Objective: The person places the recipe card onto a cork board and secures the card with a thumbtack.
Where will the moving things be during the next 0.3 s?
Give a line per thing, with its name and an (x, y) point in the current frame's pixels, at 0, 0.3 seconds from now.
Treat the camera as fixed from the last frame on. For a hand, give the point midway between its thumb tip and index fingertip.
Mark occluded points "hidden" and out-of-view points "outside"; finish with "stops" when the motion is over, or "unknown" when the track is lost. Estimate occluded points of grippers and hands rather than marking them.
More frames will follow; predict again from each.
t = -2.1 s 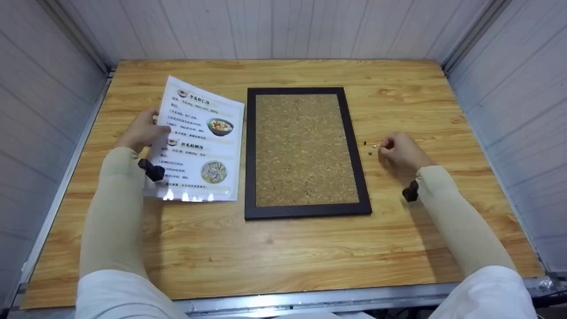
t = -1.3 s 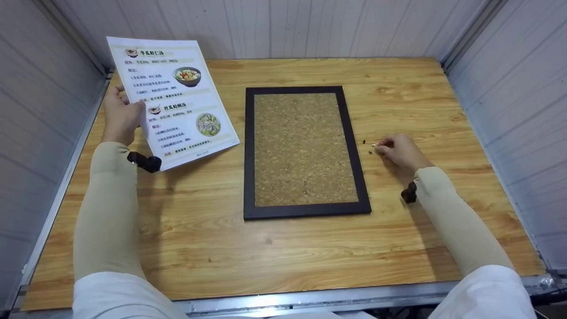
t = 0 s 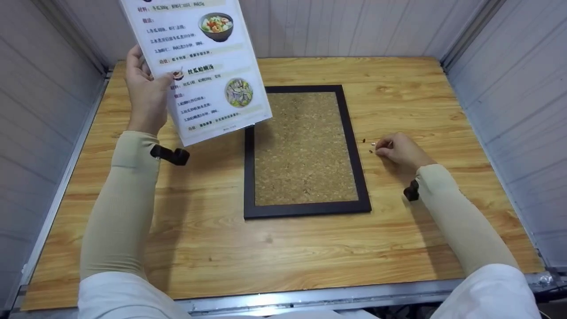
right hand: (373, 149) (342, 127)

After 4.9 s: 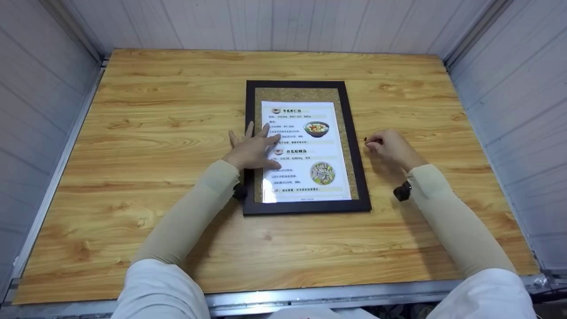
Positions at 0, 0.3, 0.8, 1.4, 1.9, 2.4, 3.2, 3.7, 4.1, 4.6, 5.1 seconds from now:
gold thumbtack: (366, 144) (353, 151) (338, 176) (340, 188) (339, 188) (339, 190) hidden hidden hidden hidden hidden
right hand: (365, 143) (351, 151) (337, 175) (337, 187) stops

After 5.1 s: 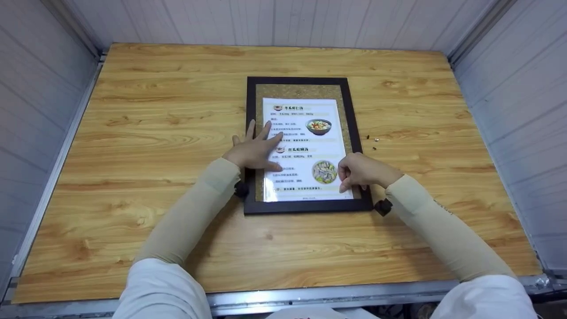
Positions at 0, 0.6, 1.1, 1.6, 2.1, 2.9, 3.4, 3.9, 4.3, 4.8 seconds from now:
blue thumbtack: (375, 148) (375, 148) (375, 148) hidden hidden (373, 147) (374, 148) (371, 147) (366, 138) (348, 121)
right hand: (341, 185) (341, 185) (341, 185) (342, 167) (366, 142) (371, 147) (373, 149) (370, 148) (364, 139) (346, 121)

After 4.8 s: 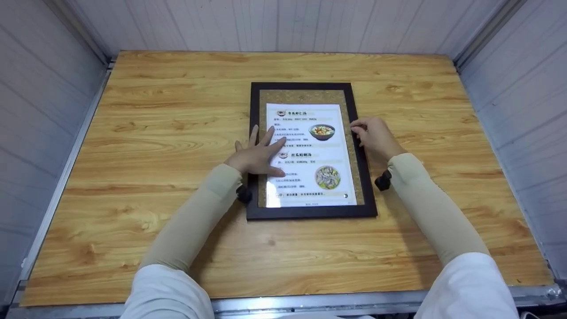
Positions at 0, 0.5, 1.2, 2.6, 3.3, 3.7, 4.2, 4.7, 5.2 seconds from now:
blue thumbtack: (352, 127) (340, 116) (334, 113) (331, 113) hidden hidden hidden hidden hidden
right hand: (349, 127) (337, 116) (332, 110) stops

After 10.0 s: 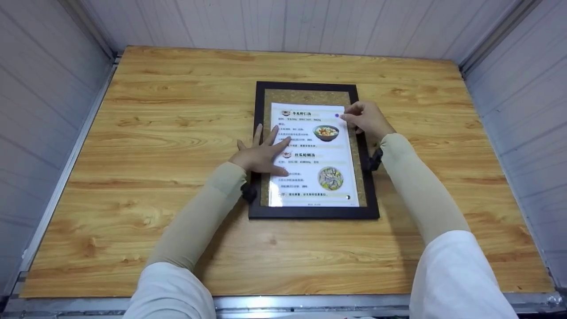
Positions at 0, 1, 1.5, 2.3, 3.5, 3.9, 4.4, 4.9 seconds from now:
dark red thumbtack: hidden (374, 143) (374, 143) (351, 137) (296, 171) (282, 183) (276, 193) (276, 194)
right hand: (340, 115) (372, 144) (372, 142) (349, 138) (293, 172) (280, 184) (273, 191) (273, 192)

